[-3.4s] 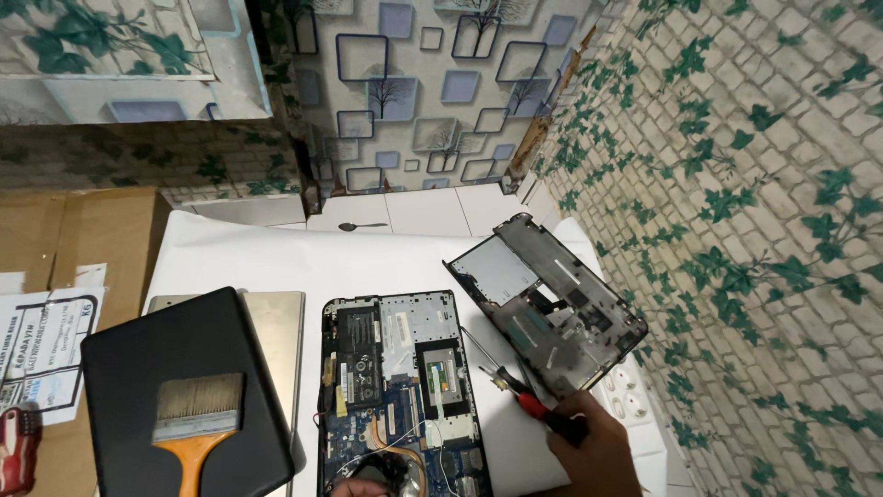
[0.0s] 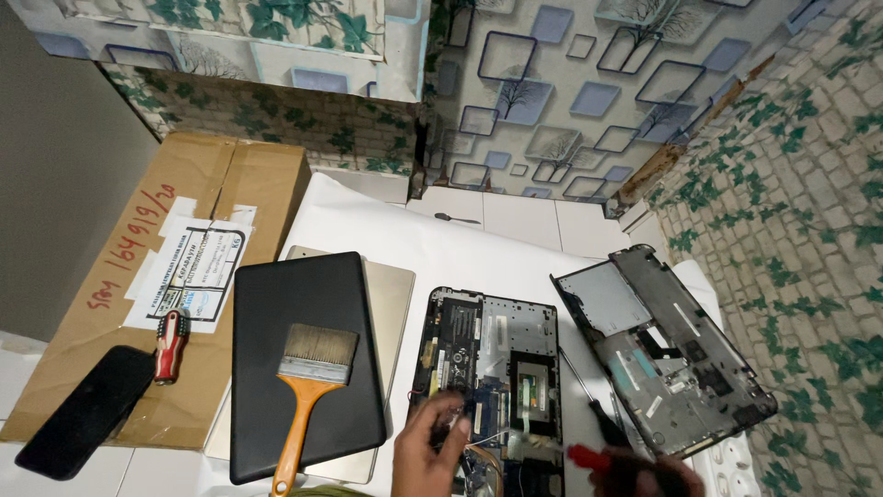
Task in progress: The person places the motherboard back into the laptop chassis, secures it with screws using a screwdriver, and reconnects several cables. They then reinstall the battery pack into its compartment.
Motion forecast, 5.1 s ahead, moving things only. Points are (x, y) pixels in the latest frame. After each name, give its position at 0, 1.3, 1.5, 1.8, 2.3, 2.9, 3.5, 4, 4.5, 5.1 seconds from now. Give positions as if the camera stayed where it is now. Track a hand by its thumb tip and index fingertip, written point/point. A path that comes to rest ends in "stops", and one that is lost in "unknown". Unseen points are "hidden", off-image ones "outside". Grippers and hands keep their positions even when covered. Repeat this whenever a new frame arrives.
red and black screwdriver with long shaft: hidden (476, 278) (474, 277) (472, 277) (461, 274) (446, 264) (443, 270) (441, 269) hidden hidden
left hand: (472, 421)/(467, 394) (480, 370)/(456, 322) stops

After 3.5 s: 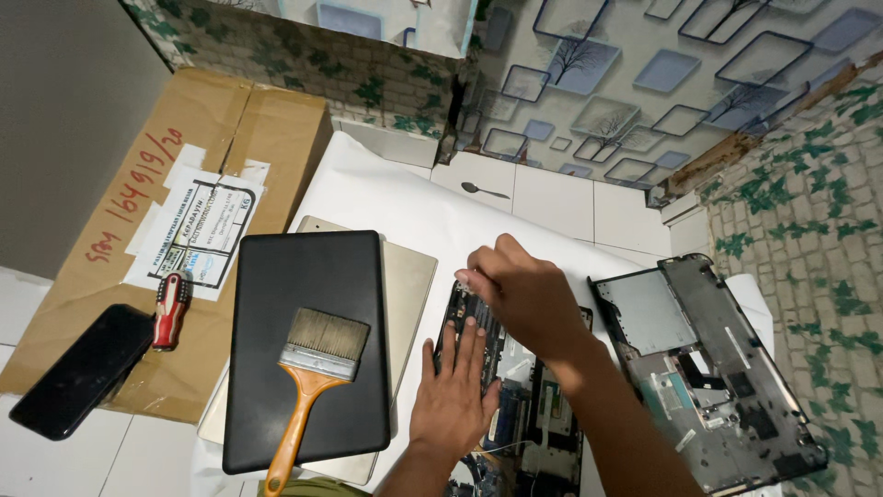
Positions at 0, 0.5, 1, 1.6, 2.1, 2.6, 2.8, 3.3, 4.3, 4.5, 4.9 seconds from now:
right hand: (467, 272)/(473, 270) (474, 273)/(455, 243) (458, 276)/(479, 273) (462, 274)/(477, 274) (461, 278)/(462, 255) (478, 270)/(472, 231) (460, 285)/(481, 269) (467, 273)/(470, 254) (463, 264)/(482, 267) (460, 277)/(473, 275) (461, 267)/(455, 249)

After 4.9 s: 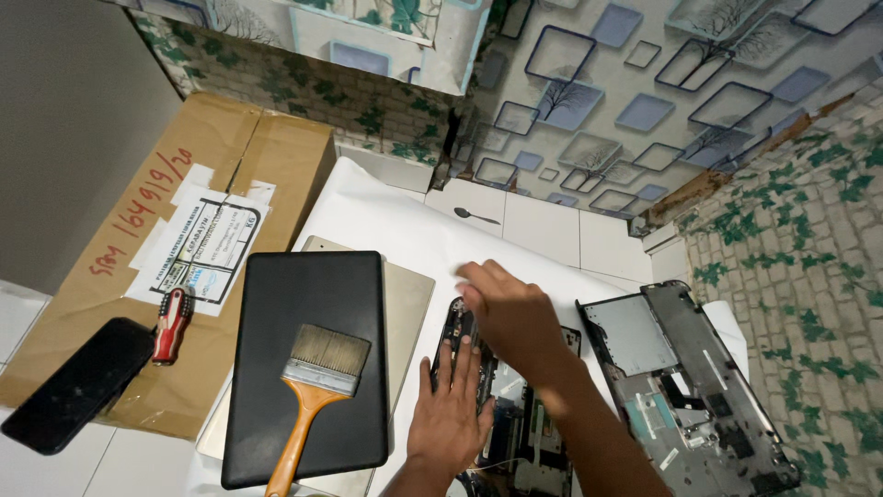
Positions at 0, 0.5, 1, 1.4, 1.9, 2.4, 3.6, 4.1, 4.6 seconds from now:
red and black screwdriver with long shaft: hidden (487, 300) (477, 297) (470, 289) (483, 293) (481, 303) (483, 298) (486, 290) (474, 299)
right hand: (463, 286)/(457, 270) (481, 275)/(503, 277) (477, 293)/(466, 258) (471, 280)/(460, 256) (469, 288)/(474, 257) (490, 283)/(482, 289) (482, 293)/(467, 276) (467, 296)/(489, 278) (466, 285)/(473, 272)

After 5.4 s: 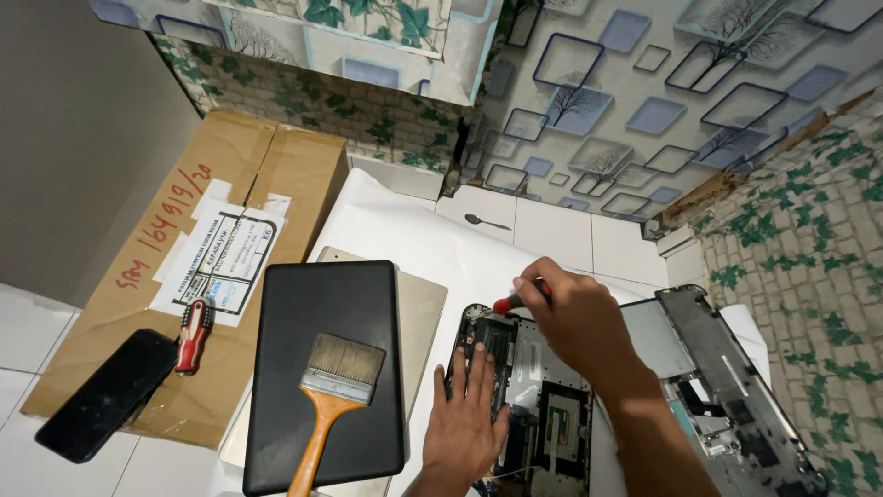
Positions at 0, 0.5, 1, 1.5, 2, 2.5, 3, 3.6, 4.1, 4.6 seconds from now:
red and black screwdriver with long shaft: (508, 302) (572, 355) (556, 428) (570, 429) (552, 344) (515, 327) (512, 325) (501, 324) (501, 327) (500, 302)
left hand: (512, 408)/(490, 356) (511, 405)/(467, 351) (511, 395)/(479, 347) (513, 401)/(484, 356) (454, 369)/(469, 330) (462, 379)/(471, 331) stops
right hand: (520, 286)/(526, 291) (614, 377)/(606, 372) (590, 458)/(592, 451) (607, 458)/(605, 449) (583, 361)/(587, 345) (535, 332)/(537, 316) (532, 328)/(537, 312) (507, 336)/(511, 312) (525, 343)/(505, 322) (482, 287)/(500, 276)

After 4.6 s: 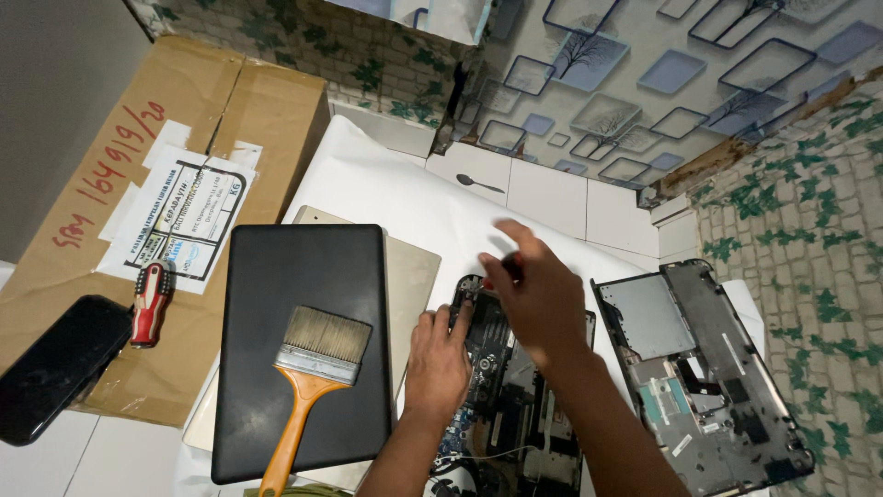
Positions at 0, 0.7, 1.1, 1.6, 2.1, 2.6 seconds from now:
right hand: (483, 258)/(503, 246) (492, 280)/(473, 233) (503, 270)/(513, 251) (494, 269)/(509, 265) (500, 270)/(484, 222) (496, 263)/(505, 263)

